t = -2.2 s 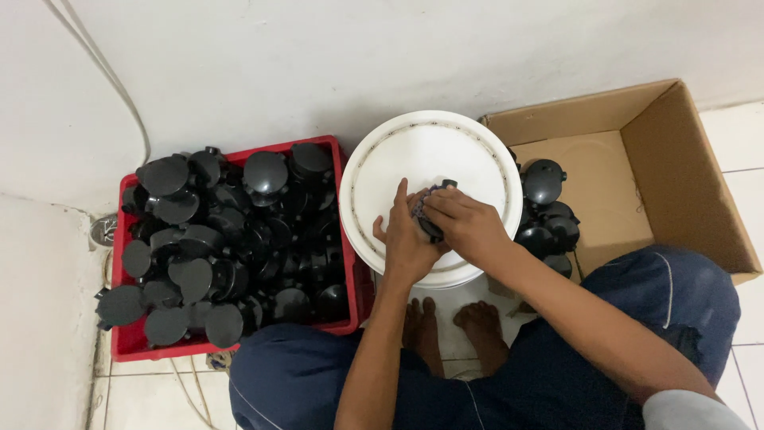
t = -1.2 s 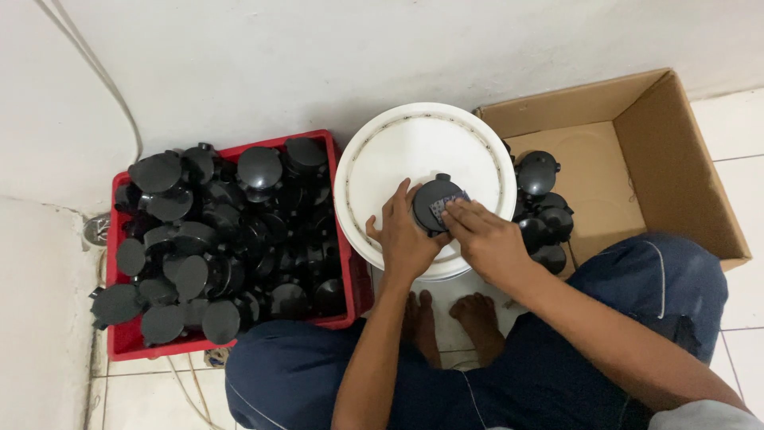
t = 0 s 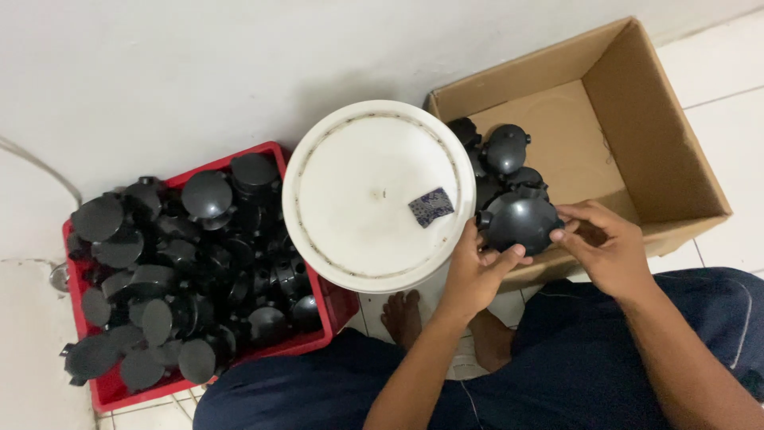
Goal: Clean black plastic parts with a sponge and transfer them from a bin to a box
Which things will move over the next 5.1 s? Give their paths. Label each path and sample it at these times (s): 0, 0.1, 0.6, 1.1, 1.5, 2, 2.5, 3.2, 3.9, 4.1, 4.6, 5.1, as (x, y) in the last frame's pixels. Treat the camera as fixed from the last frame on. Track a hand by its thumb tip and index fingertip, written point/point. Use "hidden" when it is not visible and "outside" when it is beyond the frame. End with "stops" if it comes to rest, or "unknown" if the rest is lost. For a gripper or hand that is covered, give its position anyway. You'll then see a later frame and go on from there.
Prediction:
black round plastic part: (521, 222) (529, 223) (502, 216) (504, 216) hidden hidden hidden hidden hidden hidden hidden hidden
small purple patterned sponge: (431, 207) (431, 207) (431, 207) (431, 207) (431, 207) (431, 207) (431, 207) (431, 207) (431, 207) (431, 207) (433, 196) (412, 210)
black round plastic part: (197, 360) (197, 360) (197, 360) (197, 360) (197, 360) (197, 360) (195, 360) (217, 328) (371, 219) stops
left hand: (521, 248)/(504, 213) (531, 245)/(516, 220) (520, 227)/(469, 210) (526, 239)/(479, 207) (429, 257)/(394, 225) (235, 364)/(211, 365) (213, 352)/(168, 381) (239, 330)/(183, 347) (390, 242)/(355, 212) (391, 241)/(357, 210) (384, 253)/(330, 199) (397, 228)/(356, 185)
right hand: (552, 234)/(554, 212) (557, 229)/(555, 213) (526, 216)/(525, 181) (528, 188)/(530, 165) (429, 214)/(416, 198) (259, 347)/(242, 332) (239, 367)/(196, 346) (263, 325)/(227, 313) (401, 249)/(392, 219) (408, 249)/(395, 216) (446, 200)/(439, 195) (420, 210)/(413, 207)

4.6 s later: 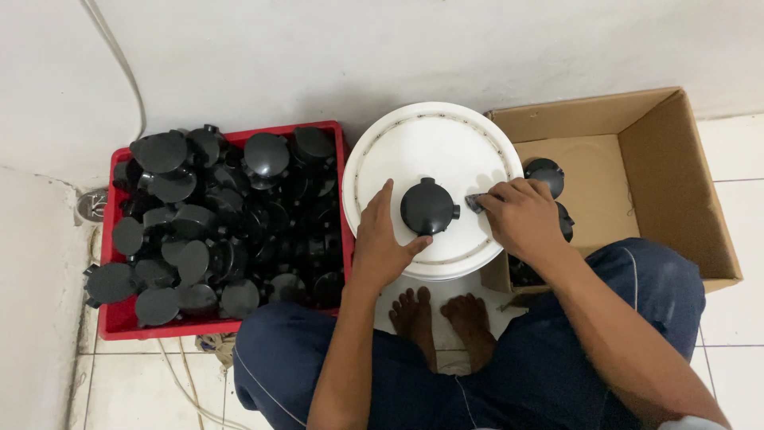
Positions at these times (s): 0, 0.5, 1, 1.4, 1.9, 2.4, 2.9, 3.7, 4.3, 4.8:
small purple patterned sponge: (476, 203) (460, 209) (443, 229) (458, 239) (468, 197) (443, 203) (469, 198) (459, 225) stops
black round plastic part: (427, 208) (424, 207) (424, 206) (424, 206) (421, 208) (445, 203) (445, 203) (447, 206) stops
left hand: (430, 241)/(391, 182) (451, 219)/(420, 174) (437, 217)/(442, 217) (449, 237)/(450, 223) (437, 230)/(400, 172) (446, 239)/(420, 188) (450, 235)/(420, 189) (452, 238)/(423, 190) (445, 243)/(427, 189) (442, 246)/(420, 185)
right hand: (489, 210)/(483, 203) (468, 211)/(463, 207) (452, 232)/(455, 228) (459, 239)/(461, 220) (480, 200)/(475, 190) (453, 219)/(437, 208) (492, 210)/(475, 196) (481, 230)/(464, 228) (469, 233)/(451, 226) (468, 238)/(452, 230)

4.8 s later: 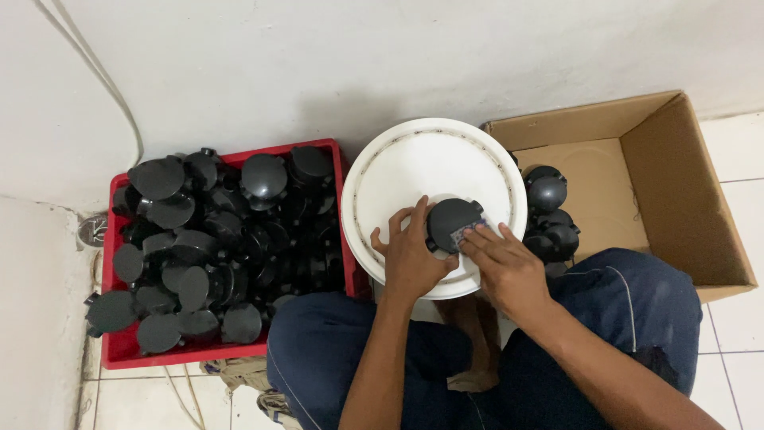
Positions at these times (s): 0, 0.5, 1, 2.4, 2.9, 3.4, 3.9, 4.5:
small purple patterned sponge: (467, 235) (454, 232) (442, 222) (466, 230) (467, 216) (477, 239) (471, 250) (482, 255)
left hand: (449, 262)/(425, 200) (451, 254)/(418, 193) (449, 257)/(412, 191) (454, 256)/(415, 193) (464, 258)/(432, 195) (472, 239)/(470, 233) (458, 240)/(466, 243) (477, 255)/(475, 245)
right hand: (476, 253)/(459, 245) (461, 253)/(446, 251) (452, 246)/(435, 239) (473, 250)/(456, 241) (485, 227)/(467, 219) (478, 239)/(477, 226) (474, 251)/(478, 247) (482, 248)/(486, 238)

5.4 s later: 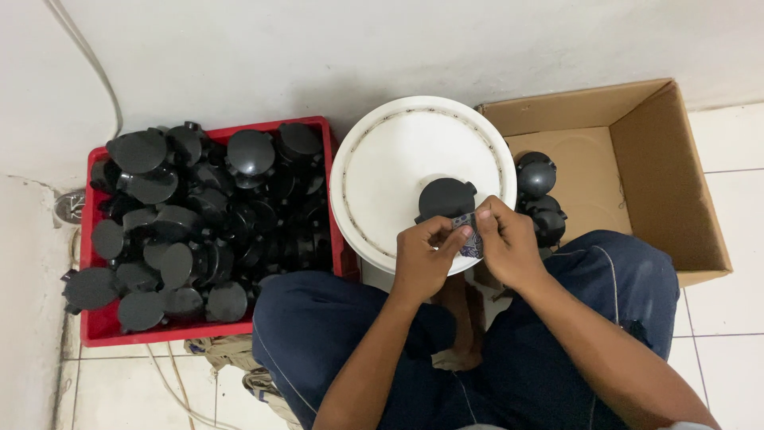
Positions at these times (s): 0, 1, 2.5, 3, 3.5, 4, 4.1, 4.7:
small purple patterned sponge: (468, 235) (452, 197) (456, 193) (454, 197) hidden hidden hidden hidden
left hand: (468, 231)/(462, 240) (452, 241)/(430, 183) (453, 236)/(429, 181) (449, 239)/(431, 183) (438, 239)/(427, 182) (443, 238)/(423, 178) stops
right hand: (487, 208)/(477, 231) (452, 180)/(473, 192) (460, 174)/(479, 175) (449, 234)/(454, 191) (437, 240)/(448, 190) (433, 245)/(445, 195) (437, 251)/(448, 201) (444, 244)/(450, 196)

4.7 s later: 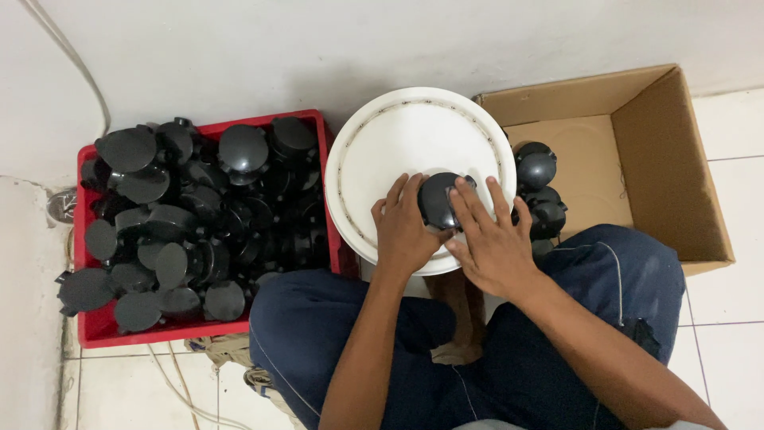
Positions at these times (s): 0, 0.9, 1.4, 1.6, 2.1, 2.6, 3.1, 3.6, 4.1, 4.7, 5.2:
small purple patterned sponge: hidden (439, 194) (441, 198) (439, 192) (442, 189) hidden hidden hidden hidden (453, 178) (451, 190)
left hand: (445, 237)/(421, 177) (444, 229)/(400, 165) (443, 226)/(399, 164) (445, 226)/(399, 163) (445, 229)/(402, 162) (444, 230)/(400, 166) (444, 231)/(407, 164) (441, 232)/(415, 168) (446, 233)/(428, 177) (444, 233)/(417, 169) (447, 234)/(404, 162)
right hand: (445, 242)/(451, 193) (423, 253)/(419, 203) (422, 256)/(420, 208) (424, 245)/(420, 200) (421, 243)/(420, 195) (420, 239)/(423, 192) (432, 240)/(433, 193) (437, 246)/(436, 198) (442, 249)/(445, 201) (446, 214)/(451, 172) (449, 233)/(448, 191)

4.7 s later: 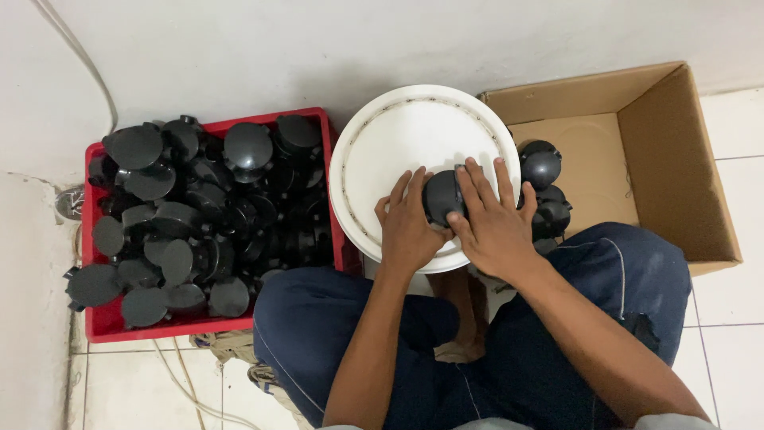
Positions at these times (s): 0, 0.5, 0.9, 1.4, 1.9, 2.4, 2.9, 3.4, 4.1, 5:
small purple patterned sponge: (460, 177) (457, 189) (450, 207) (462, 208) (463, 180) (474, 205) (509, 194) (505, 205) (486, 205) (485, 200)
black round plastic part: (448, 198) (449, 198) (452, 199) (452, 200) (450, 197) (453, 194) (467, 200) (466, 208) (465, 205) (460, 200)
left hand: (450, 232)/(423, 168) (452, 233)/(410, 161) (451, 229)/(408, 163) (454, 233)/(412, 161) (450, 233)/(419, 163) (458, 228)/(432, 171) (476, 227)/(459, 179) (459, 218)/(461, 187) (464, 218)/(458, 187) (464, 214)/(453, 182)
right hand: (452, 212)/(458, 171) (454, 232)/(455, 190) (446, 259)/(440, 214) (455, 253)/(450, 209) (450, 229)/(450, 183) (480, 218)/(464, 203) (500, 200)/(498, 191) (510, 194)/(505, 212) (481, 202)/(498, 211) (477, 193)/(498, 200)

